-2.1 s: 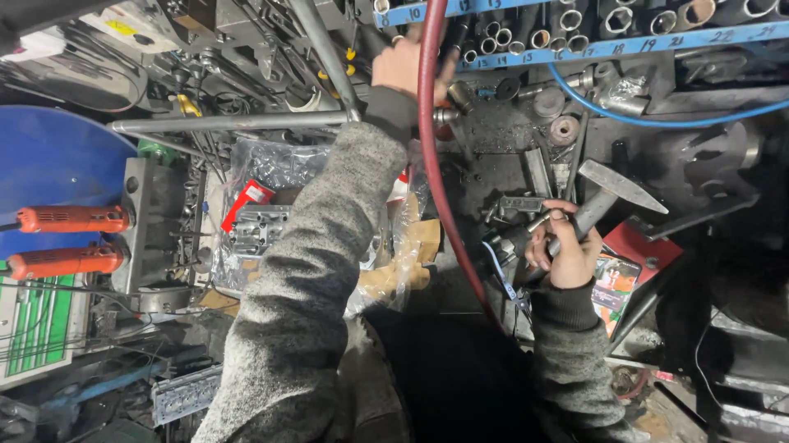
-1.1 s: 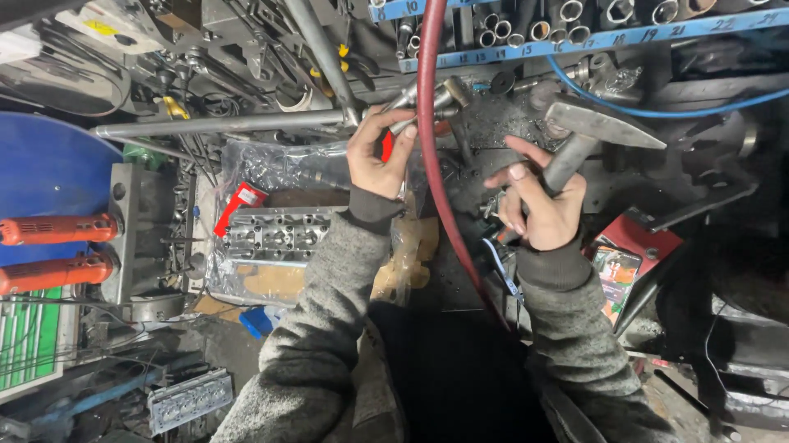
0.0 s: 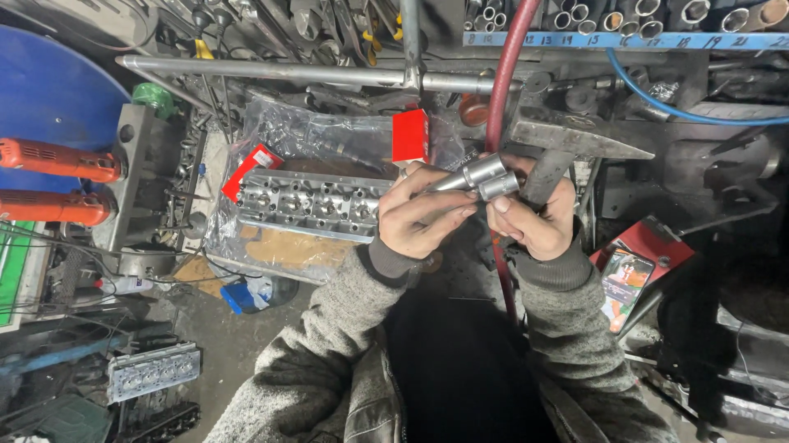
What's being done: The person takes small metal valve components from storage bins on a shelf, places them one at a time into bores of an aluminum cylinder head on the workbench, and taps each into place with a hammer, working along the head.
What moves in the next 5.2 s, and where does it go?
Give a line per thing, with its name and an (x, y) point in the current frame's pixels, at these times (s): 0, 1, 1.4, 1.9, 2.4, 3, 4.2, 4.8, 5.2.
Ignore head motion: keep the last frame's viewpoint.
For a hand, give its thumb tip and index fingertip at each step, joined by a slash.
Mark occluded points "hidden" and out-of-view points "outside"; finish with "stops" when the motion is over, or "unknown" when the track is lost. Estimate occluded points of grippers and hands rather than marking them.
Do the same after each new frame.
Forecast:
steel cross-peen hammer: (550, 169) (565, 163) (613, 167) (577, 170) (632, 185) (490, 234) (398, 228) (406, 221) (406, 218)
chrome deep socket: (494, 188) (501, 205) (551, 161) hidden hidden (444, 228) (403, 208) stops
stepped chrome socket: (470, 175) (482, 186) (485, 180) (443, 68) hidden hidden hidden hidden hidden
left hand: (470, 211)/(468, 194) (476, 221)/(480, 203) (467, 170)/(479, 163) (454, 77)/(443, 65) (511, 27)/outside (421, 200)/(433, 193) (400, 222)/(404, 202) (402, 223)/(402, 184) (403, 223)/(400, 174)
right hand: (501, 199)/(488, 159) (516, 180)/(504, 171) (576, 181)/(569, 162) (538, 175)/(527, 163) (605, 182)/(577, 181) (463, 249)/(459, 246) (388, 248)/(400, 245) (401, 248)/(416, 249) (402, 249)/(418, 250)

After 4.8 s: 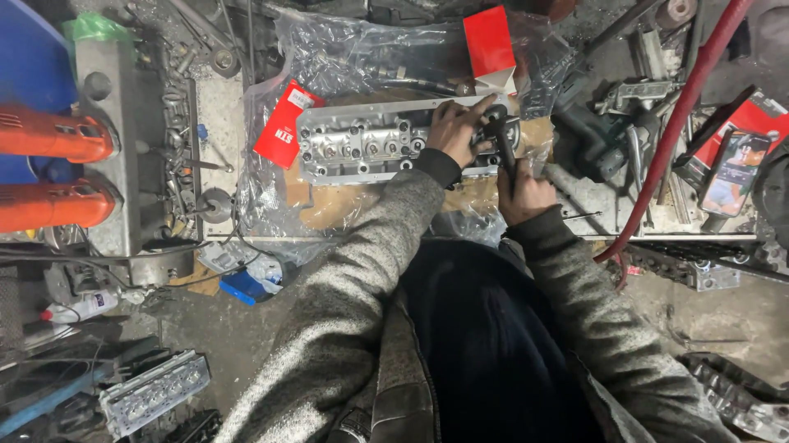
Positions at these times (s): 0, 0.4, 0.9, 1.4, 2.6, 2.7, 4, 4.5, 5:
steel cross-peen hammer: (502, 139) (499, 137) (540, 140) (509, 145) (522, 135) (519, 148) (555, 124) (530, 138) (529, 137)
chrome deep socket: (483, 124) (487, 127) (491, 131) hidden (492, 138) (492, 138) (490, 138) (508, 135) (509, 135)
left hand: (490, 145)/(495, 95) (489, 146)/(494, 83) (491, 145)/(498, 86) (490, 150)/(500, 93) (489, 155)/(493, 98) (484, 153)/(494, 96) (492, 150)/(494, 103) (509, 149)/(487, 113) (513, 145)/(464, 115)
right hand: (501, 171)/(517, 169) (499, 172)/(517, 170) (523, 162)/(534, 155) (508, 178)/(526, 162) (514, 174)/(534, 160) (509, 181)/(525, 174) (560, 153)/(568, 154) (545, 163)/(552, 153) (543, 164)/(553, 149)

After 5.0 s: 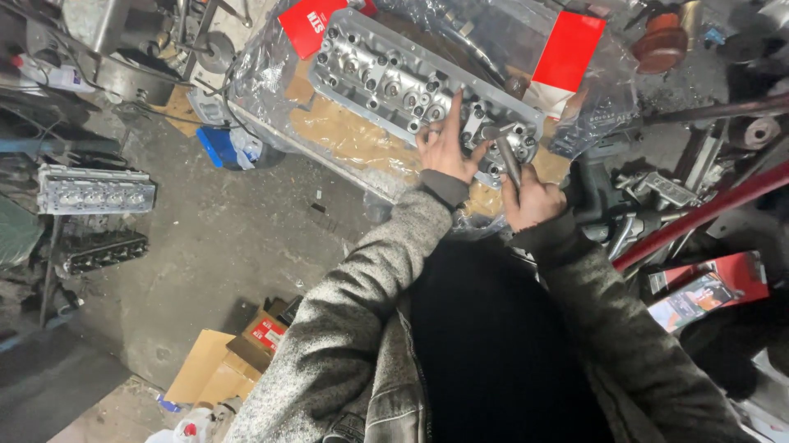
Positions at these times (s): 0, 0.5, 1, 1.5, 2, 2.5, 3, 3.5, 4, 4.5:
steel cross-peen hammer: (505, 150) (507, 149) (516, 146) (518, 141) (522, 138) (516, 148) (510, 138) (557, 145) (560, 147) (530, 146)
chrome deep socket: (487, 138) (488, 139) (489, 139) (491, 131) (488, 136) (493, 132) (486, 122) (479, 113) (435, 105) (463, 122)
left hand: (488, 151)/(456, 96) (488, 150)/(454, 96) (491, 148)/(462, 97) (490, 146)/(463, 98) (492, 146)/(471, 98) (492, 146)/(475, 97) (492, 144)/(471, 96) (482, 152)/(485, 128) (444, 112)/(436, 90) (463, 132)/(466, 111)
right hand: (504, 183)/(521, 172) (505, 181)/(520, 177) (513, 175)/(531, 175) (512, 181)/(520, 169) (512, 166)/(525, 171) (507, 172)/(518, 174) (502, 171)/(516, 176) (540, 174)/(538, 193) (541, 172)/(534, 195) (515, 174)/(521, 189)

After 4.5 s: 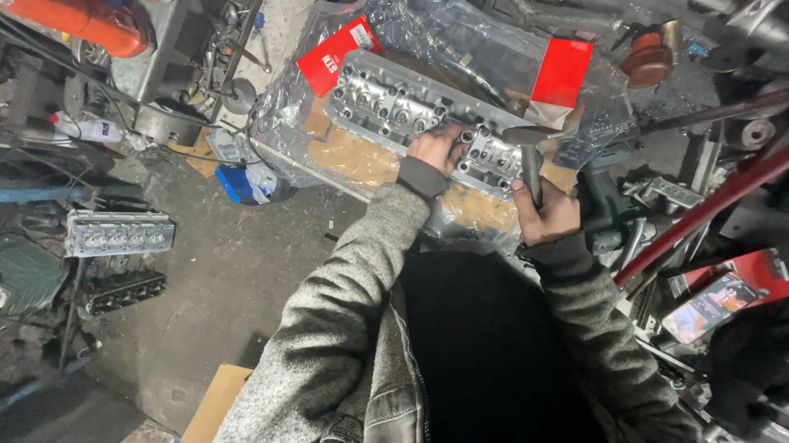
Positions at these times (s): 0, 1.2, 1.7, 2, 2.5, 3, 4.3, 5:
steel cross-peen hammer: (530, 156) (491, 151) (491, 153) (483, 155) (586, 161) (549, 141) (491, 148) (489, 158)
left hand: (465, 146)/(467, 126) (469, 148)/(467, 111) (469, 150)/(459, 105) (469, 153)/(463, 108) (475, 154)/(462, 109) stops
right hand: (516, 183)/(523, 198) (485, 174)/(495, 183) (486, 176)/(495, 186) (481, 180)/(494, 188) (536, 161)/(534, 169) (517, 157)/(525, 141) (486, 179)/(501, 182) (483, 179)/(497, 193)

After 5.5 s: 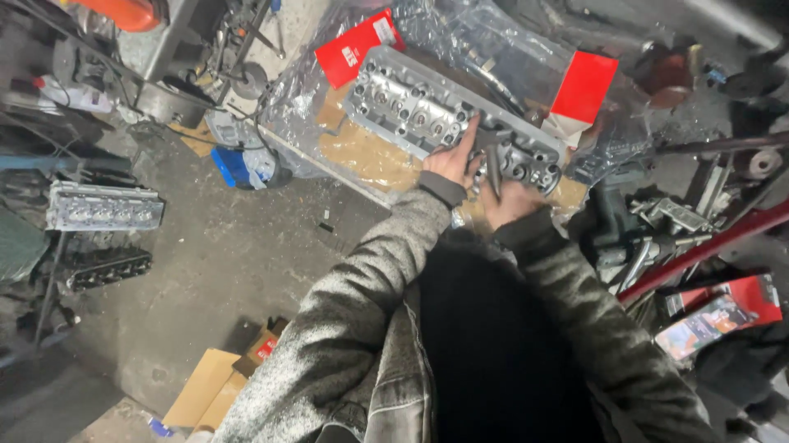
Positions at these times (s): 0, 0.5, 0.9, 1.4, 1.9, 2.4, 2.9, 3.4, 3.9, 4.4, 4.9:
steel cross-peen hammer: (492, 155) (538, 151) (520, 149) (480, 154) (472, 160) (477, 156) (476, 153) (521, 143) (538, 146) (550, 142) (517, 140)
left hand: (479, 165)/(471, 121) (461, 153)/(434, 104) (457, 153)/(445, 99) (460, 158)/(455, 103) (464, 164)/(432, 106) (464, 154)/(430, 104) (464, 153)/(430, 102) (469, 152)/(437, 105) (468, 153)/(440, 106) stops
right hand: (479, 190)/(489, 195) (520, 178)/(521, 202) (506, 177)/(511, 203) (475, 181)/(486, 186) (468, 185)/(480, 189) (471, 182)/(481, 186) (471, 180)/(482, 185) (495, 164)/(505, 170) (495, 162)/(506, 163) (502, 163)/(504, 166) (485, 168)/(498, 177)

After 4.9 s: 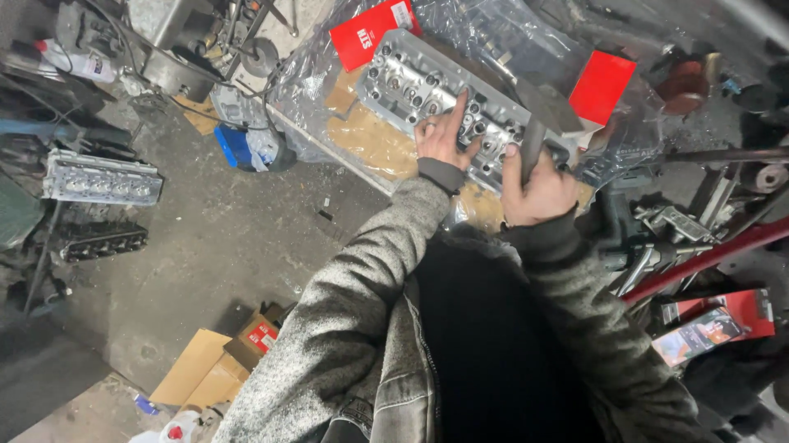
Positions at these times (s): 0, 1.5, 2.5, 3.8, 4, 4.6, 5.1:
steel cross-peen hammer: (536, 129) (487, 136) (593, 178) (480, 125) (480, 128) (589, 121) (499, 117)
chrome deep socket: (477, 129) hidden (449, 89) hidden hidden (464, 114) (463, 114)
left hand: (480, 141)/(463, 93) (478, 140)/(463, 88) (453, 99)/(453, 79) (462, 119)/(473, 56) (458, 121)/(472, 60) stops
right hand: (502, 156)/(513, 166) (473, 167)/(484, 185) (545, 182)/(534, 195) (466, 165)/(479, 190) (465, 168)/(479, 191) (529, 161)/(523, 162) (487, 170)/(502, 180)

